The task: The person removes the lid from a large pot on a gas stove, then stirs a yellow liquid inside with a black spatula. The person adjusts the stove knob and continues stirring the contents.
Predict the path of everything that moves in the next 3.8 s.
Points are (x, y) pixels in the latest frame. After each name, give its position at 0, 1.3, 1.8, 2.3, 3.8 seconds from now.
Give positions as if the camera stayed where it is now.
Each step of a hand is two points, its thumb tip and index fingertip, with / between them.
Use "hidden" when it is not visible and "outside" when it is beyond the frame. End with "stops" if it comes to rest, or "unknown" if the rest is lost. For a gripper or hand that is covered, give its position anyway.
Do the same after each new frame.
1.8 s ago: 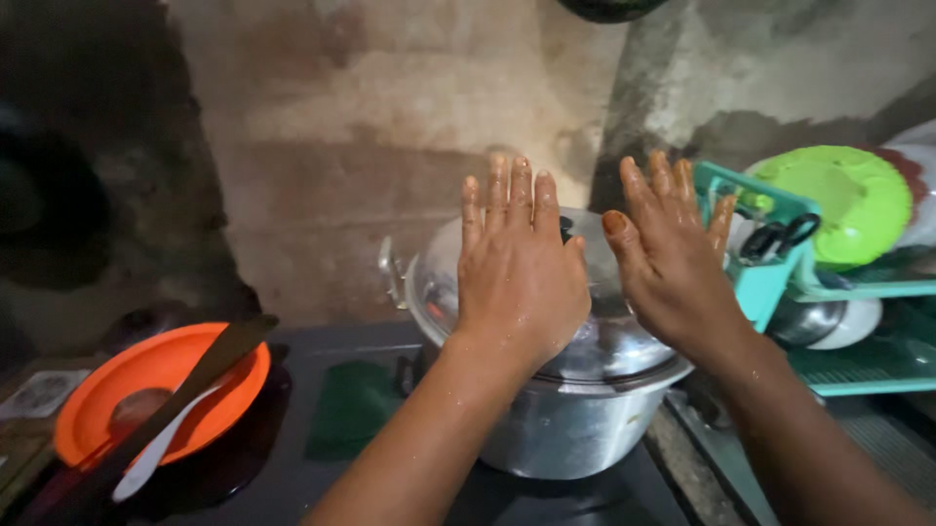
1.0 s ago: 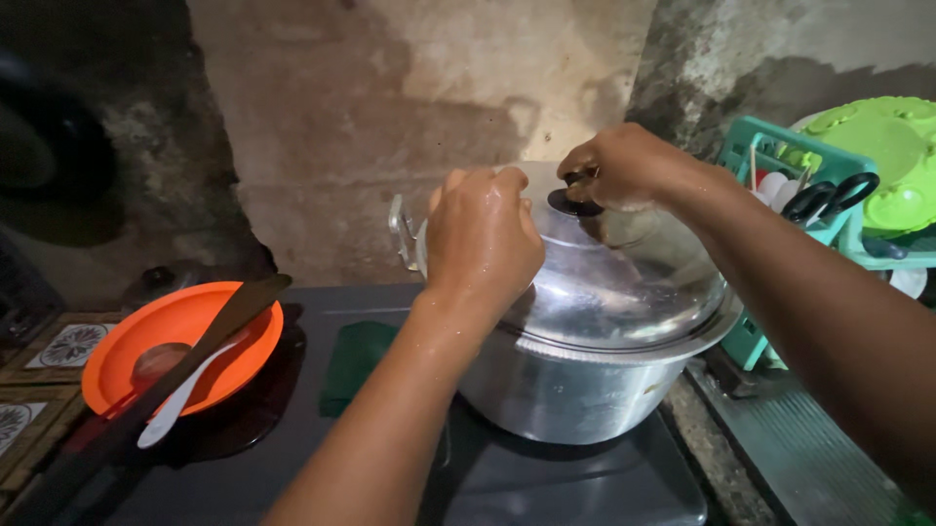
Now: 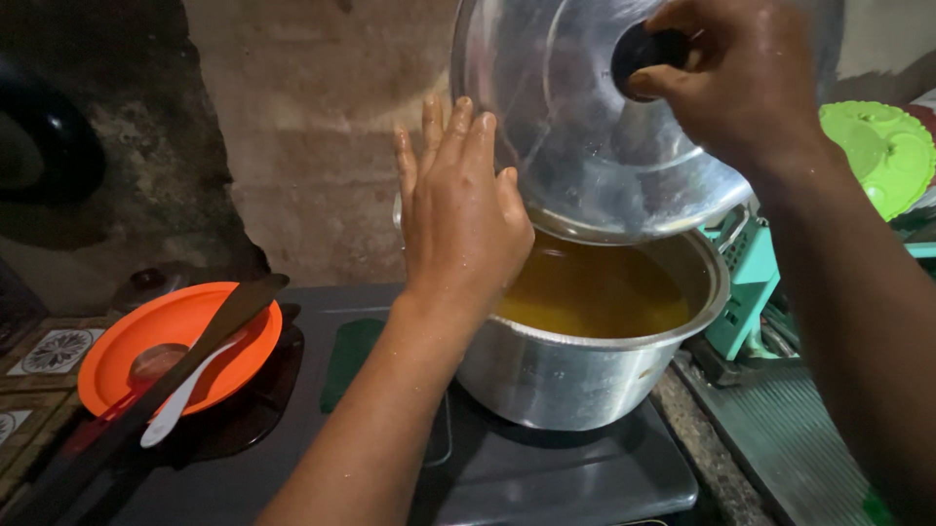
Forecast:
metal pot lid with black knob: (636, 102) (661, 83) (820, 73) hidden outside
left hand: (506, 175)/(483, 118) (526, 191)/(501, 125) (546, 197)/(529, 131) (692, 148)/(641, 76) (866, 70)/(841, 2)
right hand: (640, 81)/(657, 28) (685, 68)/(719, 29) (808, 46)/(845, 9) unknown

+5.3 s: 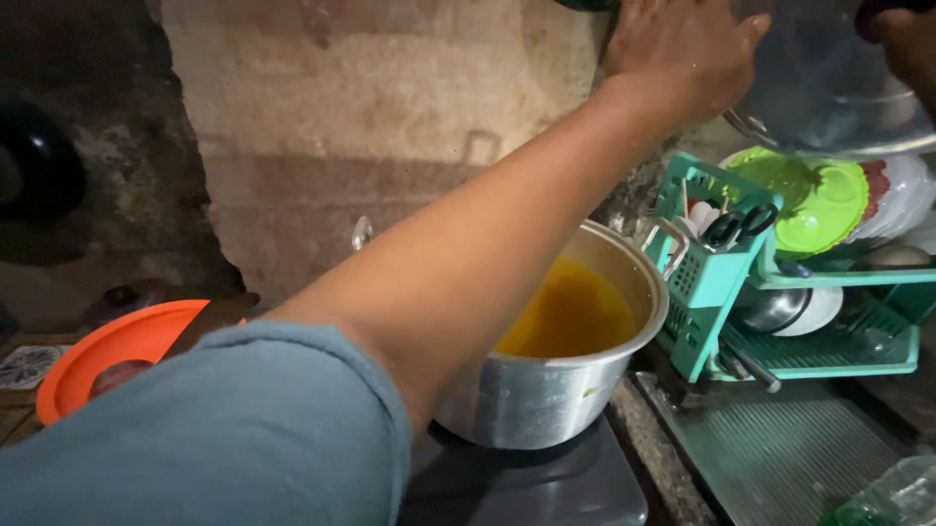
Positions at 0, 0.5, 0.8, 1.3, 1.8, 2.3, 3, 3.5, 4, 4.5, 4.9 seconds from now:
metal pot lid with black knob: (834, 73) (929, 111) outside (935, 134) (888, 142) (867, 159) (840, 203) stops
long black spatula: (212, 321) (212, 321) (212, 321) (212, 321) (212, 321) (212, 321) (212, 321) (212, 321) (212, 321) (212, 321) (87, 407)
left hand: (763, 22)/outside (817, 94)/(783, 35) (839, 122)/(804, 67) (834, 123)/(803, 72) (812, 119)/(780, 68) (814, 103)/(787, 49) (823, 92)/(793, 37) (634, 176)/(610, 116) (515, 249)/(488, 188) (250, 298)/(241, 294) (6, 522)/outside
right hand: (842, 63)/(887, 35) (893, 119)/(930, 99) (894, 117)/(935, 94) (881, 132)/(920, 115) (884, 144)/(915, 136) (862, 165)/(893, 151) (858, 145)/(898, 144) (648, 183)/(665, 135) (535, 240)/(547, 192) (337, 297)/(321, 256) (223, 423)/(210, 396)

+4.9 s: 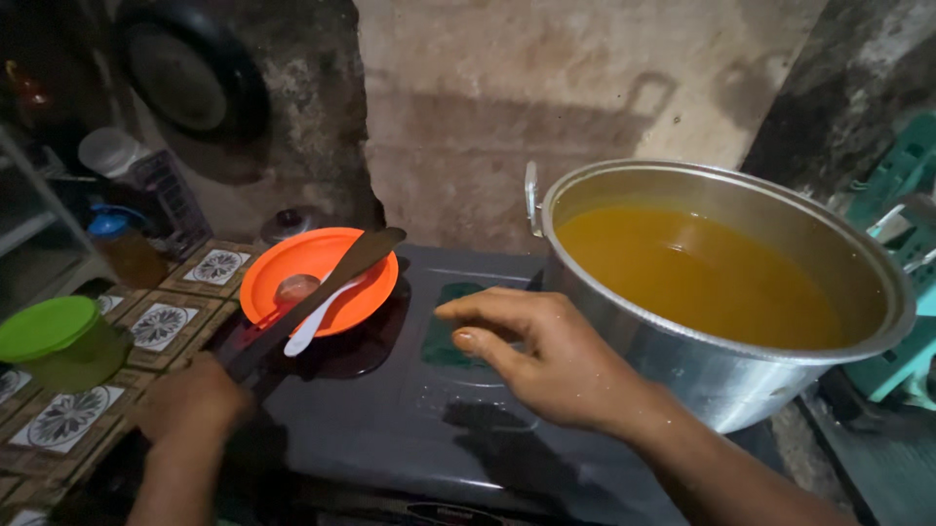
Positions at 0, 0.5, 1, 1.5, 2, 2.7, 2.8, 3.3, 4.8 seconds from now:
long black spatula: (304, 307) (303, 295) (577, 148) (851, 161) (674, 265) (787, 212) (780, 217) (753, 221) (786, 232)
left hand: (241, 387)/(204, 366) (259, 383)/(224, 374) (563, 307)/(524, 275) (703, 276)/(691, 261) (882, 267)/(871, 205) (778, 271)/(766, 227) (768, 275)/(747, 234) (750, 283)/(731, 249) (768, 295)/(764, 261)
right hand: (460, 338)/(440, 312) (483, 361)/(463, 342) (608, 237)/(615, 180) outside outside outside outside outside (776, 241)/(775, 227)

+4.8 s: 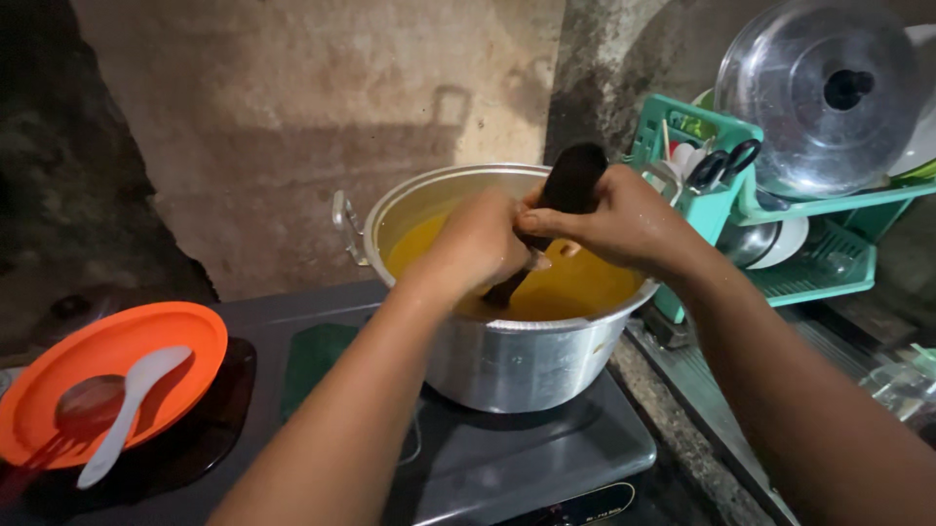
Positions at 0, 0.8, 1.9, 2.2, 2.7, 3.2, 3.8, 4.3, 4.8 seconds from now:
long black spatula: (548, 212) (611, 220) (573, 255) (578, 253) (616, 232) (612, 229) (585, 247) (558, 242) (595, 219)
dark green cloth: (314, 362) (314, 362) (314, 362) (314, 362) (319, 356) (330, 379) (325, 355) stops
left hand: (542, 270)/(535, 241) (420, 331)/(372, 283) (391, 397)/(330, 353) (396, 408)/(330, 357) (348, 378)/(327, 367) (335, 352)/(316, 365) (368, 377)/(337, 350) (363, 372)/(340, 350) (358, 376)/(330, 352)
right hand: (528, 226)/(531, 212) (594, 223)/(598, 216) (543, 270)/(542, 259) (564, 254)/(559, 245) (600, 231)/(597, 223) (589, 234)/(595, 224) (552, 253)/(559, 246) (542, 249)/(539, 241) (582, 223)/(578, 212)

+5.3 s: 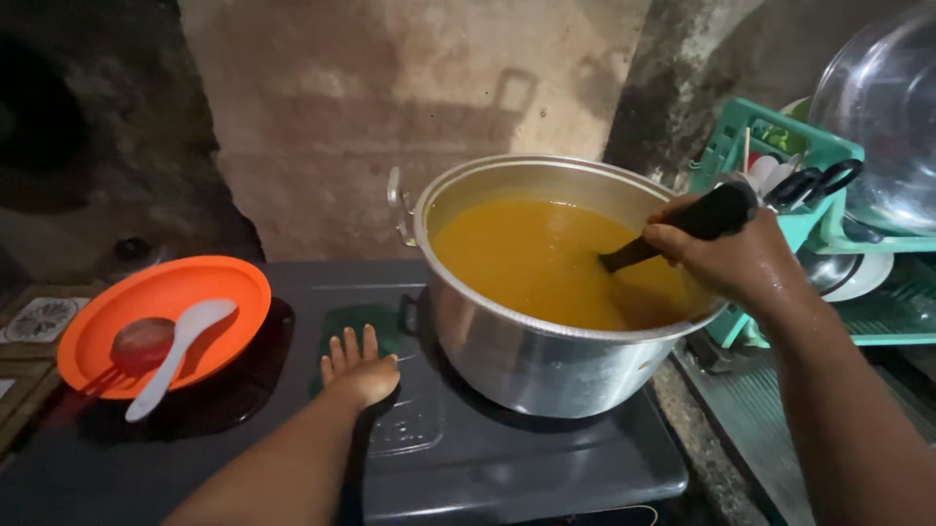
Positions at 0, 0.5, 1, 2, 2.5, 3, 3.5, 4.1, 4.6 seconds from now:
long black spatula: (673, 231) (630, 240) (619, 250) (642, 235) (697, 230) (668, 235) (642, 242) (627, 253) (635, 242)
right hand: (652, 235)/(655, 224) (603, 237)/(612, 233) (600, 238)/(600, 251) (625, 233)/(626, 232) (673, 224)/(679, 221) (641, 232)/(651, 232) (615, 236)/(620, 236) (609, 243)/(609, 246) (622, 236)/(620, 234)

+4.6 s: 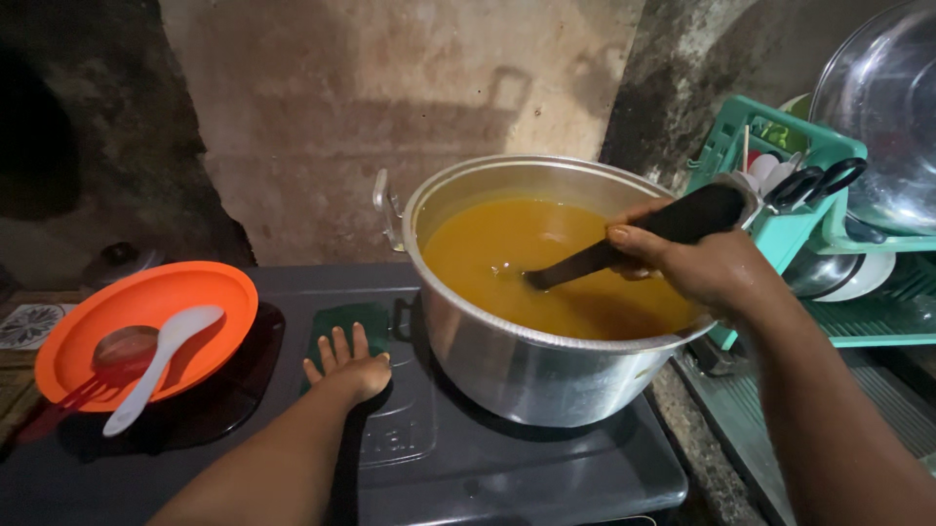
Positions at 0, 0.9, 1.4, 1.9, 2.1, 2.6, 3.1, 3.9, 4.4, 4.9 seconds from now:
long black spatula: (632, 243) (700, 239) (650, 236) (609, 256) (613, 267) (633, 278) (687, 263) (712, 257) (704, 270) (648, 286)
right hand: (618, 237)/(617, 234) (701, 216)/(702, 240) (648, 220)/(649, 224) (613, 241)/(607, 249) (614, 243)/(614, 250) (650, 265)/(645, 253) (699, 253)/(692, 243) (709, 258)/(707, 244) (698, 259)/(703, 258) (650, 274)/(645, 269)

